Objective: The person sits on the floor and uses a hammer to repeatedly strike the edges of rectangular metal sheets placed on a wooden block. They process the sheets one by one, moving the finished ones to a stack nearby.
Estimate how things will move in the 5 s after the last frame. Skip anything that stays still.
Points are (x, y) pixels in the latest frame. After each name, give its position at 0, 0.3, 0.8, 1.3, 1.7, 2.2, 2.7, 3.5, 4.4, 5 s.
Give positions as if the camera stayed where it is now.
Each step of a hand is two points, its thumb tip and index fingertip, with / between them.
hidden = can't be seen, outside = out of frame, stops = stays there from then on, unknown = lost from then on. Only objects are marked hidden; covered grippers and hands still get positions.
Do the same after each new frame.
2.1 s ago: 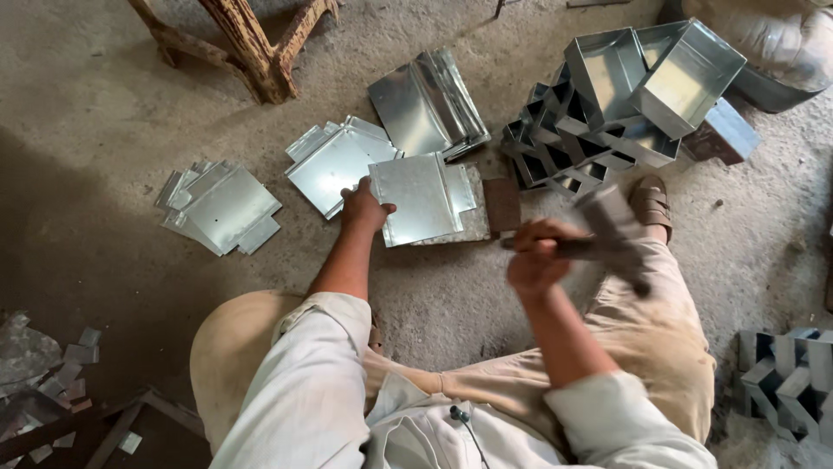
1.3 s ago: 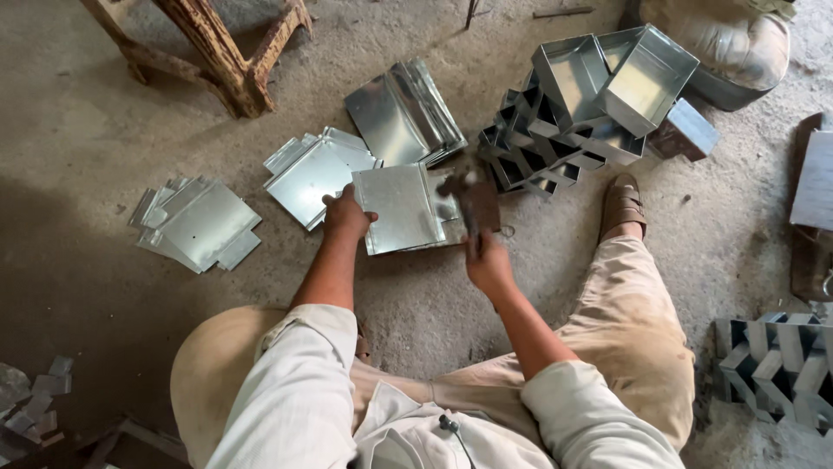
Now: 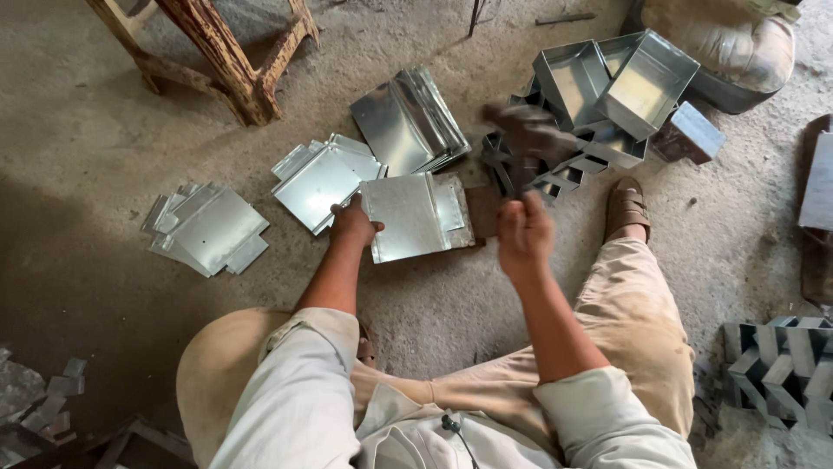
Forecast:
hammer: (525, 154) (475, 222) (556, 256) (614, 208) (482, 185) (483, 201) (567, 227) (465, 202) (571, 202) (559, 216)
notched metal sheet: (406, 216) (405, 216) (407, 216) (407, 225) (409, 222) (410, 213) (414, 225) (409, 231) stops
left hand: (379, 228)/(356, 193) (378, 227)/(354, 194) (380, 229)/(357, 196) (379, 236)/(359, 201) (382, 234)/(356, 200) (385, 229)/(359, 199) (385, 238)/(363, 203) (383, 238)/(360, 200) (385, 238)/(363, 206) (379, 242)/(360, 209)
right hand: (511, 205)/(505, 214) (460, 238)/(466, 243) (512, 243)/(500, 230) (548, 229)/(537, 216) (484, 216)/(487, 226) (469, 217)/(473, 213) (539, 239)/(518, 219) (464, 214)/(466, 225) (539, 225)/(530, 205) (516, 226)/(508, 211)

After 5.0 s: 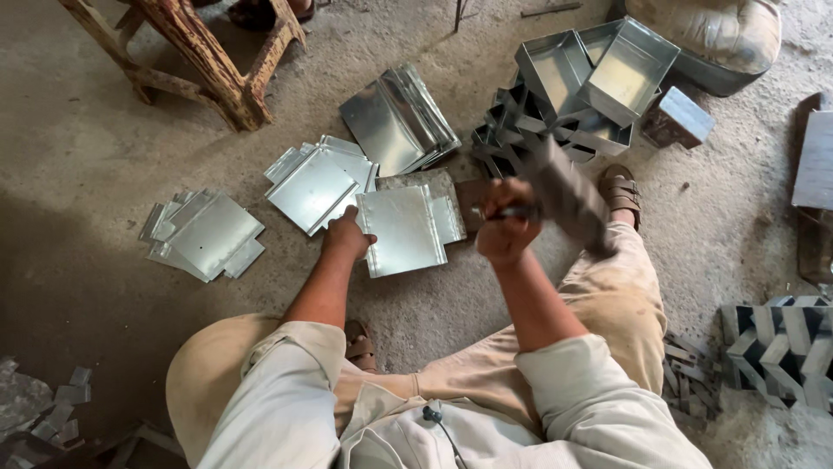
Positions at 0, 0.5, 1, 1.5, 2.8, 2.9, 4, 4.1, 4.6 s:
hammer: (547, 206) (523, 130) (482, 126) (463, 196) (491, 238) (493, 235) (478, 201) (523, 172) (495, 189)
notched metal sheet: (405, 231) (405, 227) (405, 227) (402, 223) (408, 207) (411, 205) (391, 194) stops
left hand: (374, 240)/(354, 208) (374, 239)/(354, 208) (373, 237)/(353, 204) (373, 238)/(349, 206) (359, 237)/(356, 207) (374, 223)/(343, 197) (374, 221)/(339, 189) (374, 219)/(340, 184) (376, 220)/(344, 183)
right hand: (504, 218)/(496, 203) (504, 179)/(497, 186) (480, 171)/(480, 177) (458, 216)/(466, 213) (488, 231)/(484, 235) (489, 227)/(485, 229) (478, 216)/(478, 211) (505, 201)/(503, 206) (488, 211)/(494, 211)

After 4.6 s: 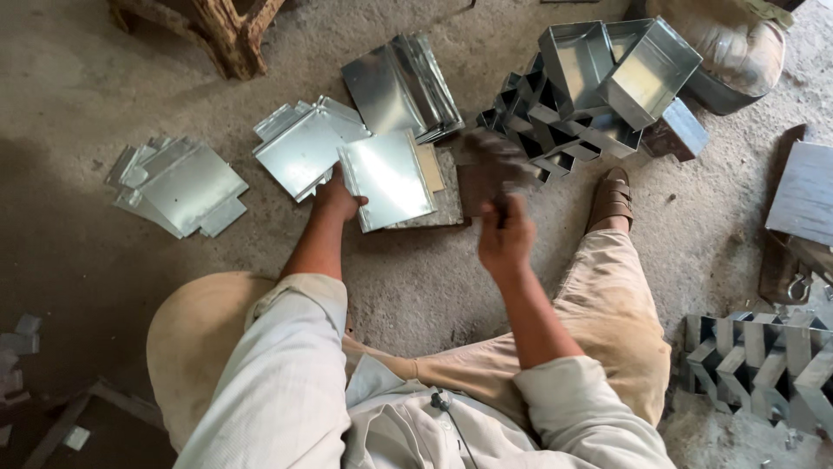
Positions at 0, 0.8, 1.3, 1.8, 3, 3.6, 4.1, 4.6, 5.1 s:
hammer: (500, 185) (541, 229) (559, 219) (550, 185) (575, 198) (577, 201) (558, 163) (522, 141) (479, 145)
notched metal sheet: (388, 180) (394, 188) (398, 194) (399, 192) (403, 198) (403, 200) (401, 202) stops
left hand: (365, 202)/(335, 158) (370, 211)/(343, 160) (369, 214)/(356, 168) (369, 214)/(358, 168) (371, 220)/(363, 177) (369, 222)/(366, 180) (368, 222)/(365, 180) (368, 225)/(365, 182) (369, 231)/(367, 187)
right hand: (490, 206)/(496, 207) (498, 220)/(498, 212) (527, 232)/(517, 218) (526, 213)/(511, 205) (536, 213)/(525, 202) (531, 205)/(523, 196) (524, 191)/(514, 191) (504, 177)/(501, 182) (477, 180)/(483, 182)

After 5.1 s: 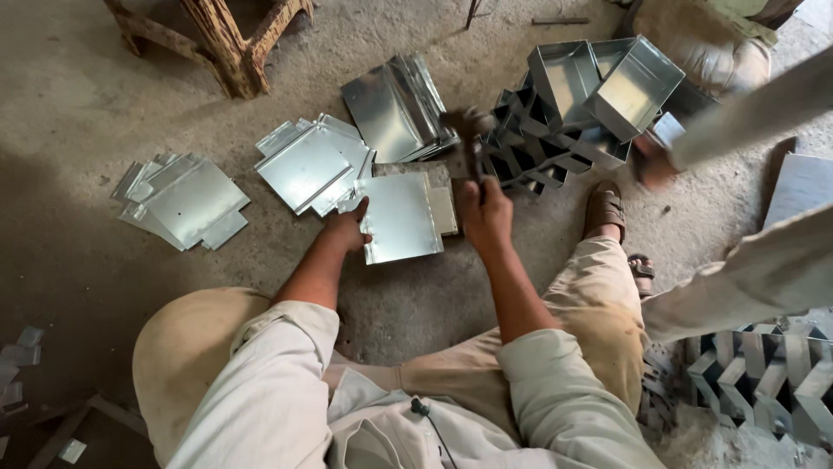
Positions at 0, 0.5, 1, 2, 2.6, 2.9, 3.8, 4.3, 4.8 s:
hammer: (472, 154) (463, 167) (454, 182) (459, 208) (446, 210) (446, 210) (446, 210) (446, 210) (474, 201)
notched metal sheet: (401, 218) (398, 216) (398, 218) (209, 155) (132, 209) stops
notched metal sheet: (303, 167) (303, 167) (303, 167) (303, 167) (303, 167) (303, 167) (307, 142) (335, 153) (367, 195)
left hand: (369, 241)/(367, 198) (368, 242)/(365, 197) (369, 243)/(367, 198) (186, 192)/(195, 197) (286, 189)/(280, 198) (301, 186)/(287, 200) (282, 154)/(281, 155) (286, 134)/(288, 139) (327, 180)/(316, 180)
right hand: (471, 187)/(478, 189) (460, 191)/(466, 179) (453, 209)/(462, 205) (454, 229)/(468, 208) (459, 193)/(450, 188) (522, 254)/(510, 242) (607, 313)/(617, 288) (461, 243)/(473, 235) (471, 243)/(475, 254)

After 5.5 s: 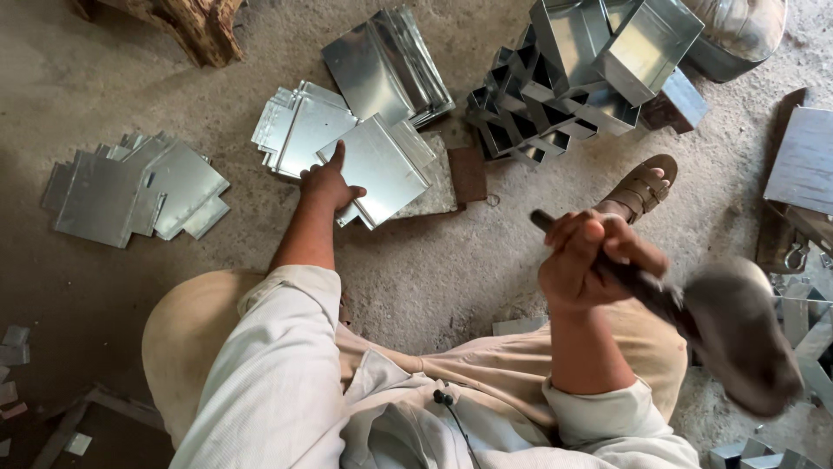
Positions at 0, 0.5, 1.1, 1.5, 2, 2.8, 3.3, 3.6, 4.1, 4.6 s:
hammer: (677, 310) (551, 162) (606, 164) (474, 170) (472, 180) (605, 155) (578, 129) (448, 198) (472, 196) (537, 202)
left hand: (364, 193)/(340, 137) (367, 195)/(346, 140) (366, 197)/(342, 142) (365, 198)/(342, 142) (365, 196)/(343, 141) (372, 201)/(353, 146) stops
right hand: (588, 245)/(593, 244) (505, 196)/(512, 196) (560, 205)/(551, 193) (473, 199)/(478, 196) (476, 211)/(479, 209) (541, 193)/(537, 195) (537, 183)/(536, 194) (455, 224)/(464, 219) (468, 212)/(476, 206) (490, 212)/(495, 200)

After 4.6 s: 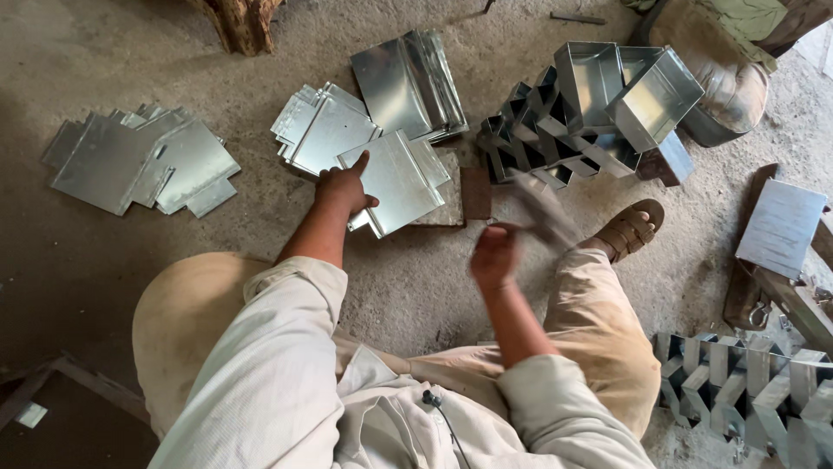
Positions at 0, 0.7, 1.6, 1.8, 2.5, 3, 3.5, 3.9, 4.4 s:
hammer: (531, 221) (454, 203) (674, 250) (449, 202) (475, 172) (453, 198) (456, 195) (642, 235) (581, 145)
notched metal sheet: (392, 182) (389, 190) (396, 191) (395, 189) (399, 196) stops
left hand: (376, 206)/(364, 151) (376, 211)/(366, 156) (375, 213)/(371, 157) (376, 215)/(373, 159) (373, 222)/(375, 165) stops
right hand: (487, 225)/(492, 215) (459, 234)/(467, 229) (544, 215)/(542, 219) (455, 232)/(462, 229) (474, 210)/(478, 216) (458, 232)/(468, 228) (468, 226)/(476, 219) (542, 217)/(541, 219) (523, 189)/(524, 200)

